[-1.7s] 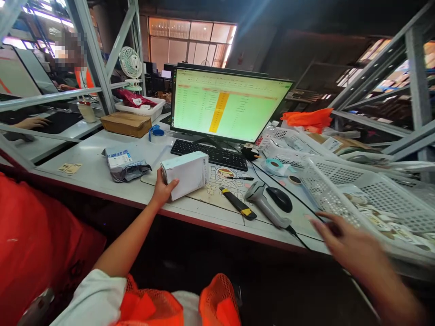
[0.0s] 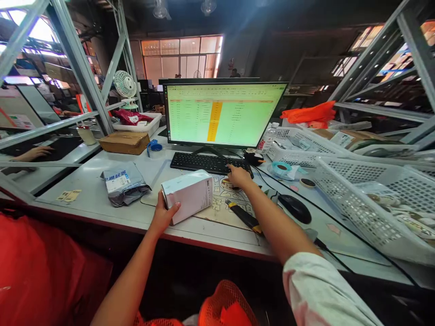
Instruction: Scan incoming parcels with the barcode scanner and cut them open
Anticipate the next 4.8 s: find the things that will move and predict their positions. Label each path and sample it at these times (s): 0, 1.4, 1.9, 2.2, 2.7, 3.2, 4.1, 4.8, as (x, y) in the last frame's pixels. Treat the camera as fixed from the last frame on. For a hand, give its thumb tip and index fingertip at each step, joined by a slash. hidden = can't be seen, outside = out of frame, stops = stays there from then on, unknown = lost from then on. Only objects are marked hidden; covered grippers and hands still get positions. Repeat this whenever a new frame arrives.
gray and blue courier bag: (125, 184) (130, 179) (166, 189) (179, 189) (178, 192) (173, 191) (174, 191) (168, 187)
gray barcode scanner: (289, 222) (289, 222) (272, 206) (264, 204) (235, 207) (266, 199) (279, 208) (279, 208)
left hand: (178, 202)/(170, 190) (133, 194)/(115, 179) (166, 206)/(150, 186) (179, 210)/(162, 185) (178, 210)/(161, 186) (169, 204)/(157, 187) (167, 203)/(156, 187) (162, 203)/(147, 186)
right hand: (228, 176)/(227, 169) outside (266, 210)/(278, 205) (264, 215)/(269, 213) (238, 215)/(235, 209) (261, 192)/(270, 184) (223, 174)/(230, 169) (223, 177)/(227, 172)

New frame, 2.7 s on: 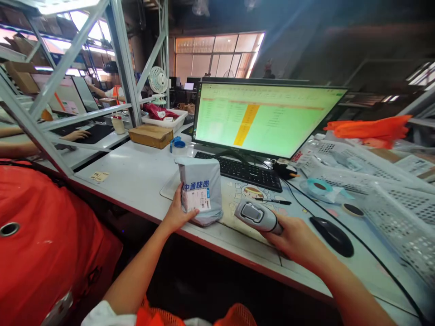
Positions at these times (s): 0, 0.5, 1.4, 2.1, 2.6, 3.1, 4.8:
gray and blue courier bag: (200, 190) (195, 188) (196, 188) (192, 184) (204, 205) (200, 208) (182, 269)
gray barcode scanner: (260, 218) (297, 217) (312, 231) stops
black and yellow utility knife: (269, 231) (269, 231) (269, 231) (269, 231) (270, 210) (206, 195) (267, 228)
left hand: (196, 208)/(182, 181) (188, 200)/(177, 182) (186, 199)/(176, 182) (182, 198)/(169, 179) (188, 213)/(183, 190) (186, 210)/(177, 187) (173, 272)/(182, 233)
right hand: (262, 227)/(259, 220) (292, 208)/(304, 202) (247, 180)/(255, 176) (248, 184)/(252, 179) (269, 212)/(261, 202) (204, 195)/(195, 194) (198, 243)/(204, 257)

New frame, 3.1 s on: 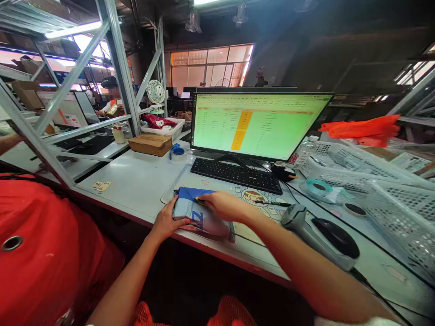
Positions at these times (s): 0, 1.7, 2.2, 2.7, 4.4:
gray and blue courier bag: (200, 215) (189, 282) hidden hidden hidden
white product box: hidden hidden (232, 286) (209, 201) (209, 203)
black and yellow utility knife: (206, 202) (268, 233) stops
left hand: (188, 218)/(177, 195) (175, 282)/(184, 241) (195, 289)/(197, 242) (199, 214)/(188, 190) (199, 219)/(190, 199)
right hand: (204, 202)/(196, 201) (199, 251)/(207, 265) unknown

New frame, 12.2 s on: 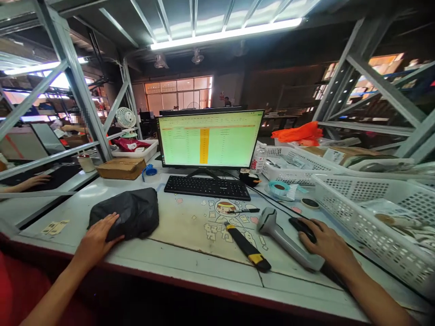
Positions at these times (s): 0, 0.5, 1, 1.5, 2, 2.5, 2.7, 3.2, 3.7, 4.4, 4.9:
large black mailer bag: (126, 215) (157, 232) (171, 211) (176, 213) (169, 220) (150, 228) (151, 226) (152, 229) (148, 223) (155, 241) (158, 234)
gray barcode scanner: (285, 240) (285, 240) (272, 245) (251, 252) (249, 230) (279, 244) stops
black and yellow utility knife: (247, 247) (247, 247) (247, 247) (247, 247) (247, 247) (247, 247) (247, 247) (247, 247) (239, 238) (135, 218) (229, 234)
left hand: (120, 234)/(118, 216) (133, 239)/(137, 231) (145, 193)/(142, 207) (155, 192)/(148, 203) (146, 197)/(141, 209) (132, 227)/(128, 231) (131, 227)/(129, 228) (129, 219)/(131, 228) (149, 235)/(151, 233) (139, 258)/(149, 254) (157, 231)/(160, 222)
right hand: (300, 229)/(297, 218) (284, 232)/(286, 221) unknown

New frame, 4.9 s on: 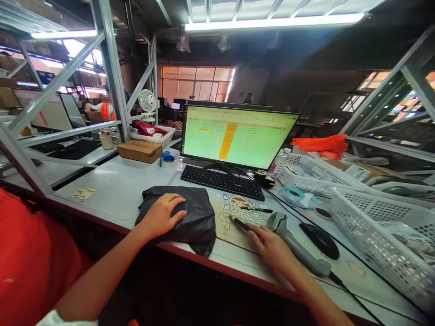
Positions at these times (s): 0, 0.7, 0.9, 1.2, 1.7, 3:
large black mailer bag: (180, 216) (178, 220) (179, 231) (183, 234) (179, 241) (180, 232)
plastic-wrapped white and pale blue boxes: hidden (164, 216) (164, 216) (167, 225) (143, 253) (147, 267)
black and yellow utility knife: (245, 227) hidden hidden hidden (249, 238) (249, 238)
left hand: (183, 212)/(185, 205) (189, 224)/(185, 228) (182, 268)/(179, 274) (156, 268)/(160, 271) (148, 258)/(159, 254) unknown
right hand: (250, 232)/(244, 225) (163, 197)/(162, 187) (170, 192)/(170, 194) (171, 193)/(172, 198) (175, 198)/(174, 206) (177, 205)/(176, 211)

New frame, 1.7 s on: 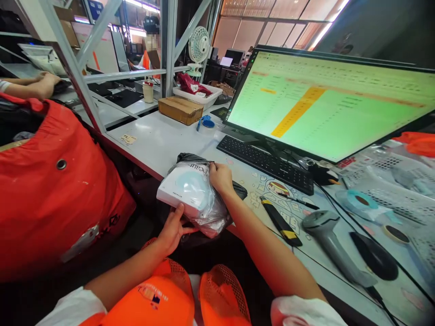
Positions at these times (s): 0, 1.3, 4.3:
plastic-wrapped white and pale blue boxes: (190, 193) (185, 207) (188, 142)

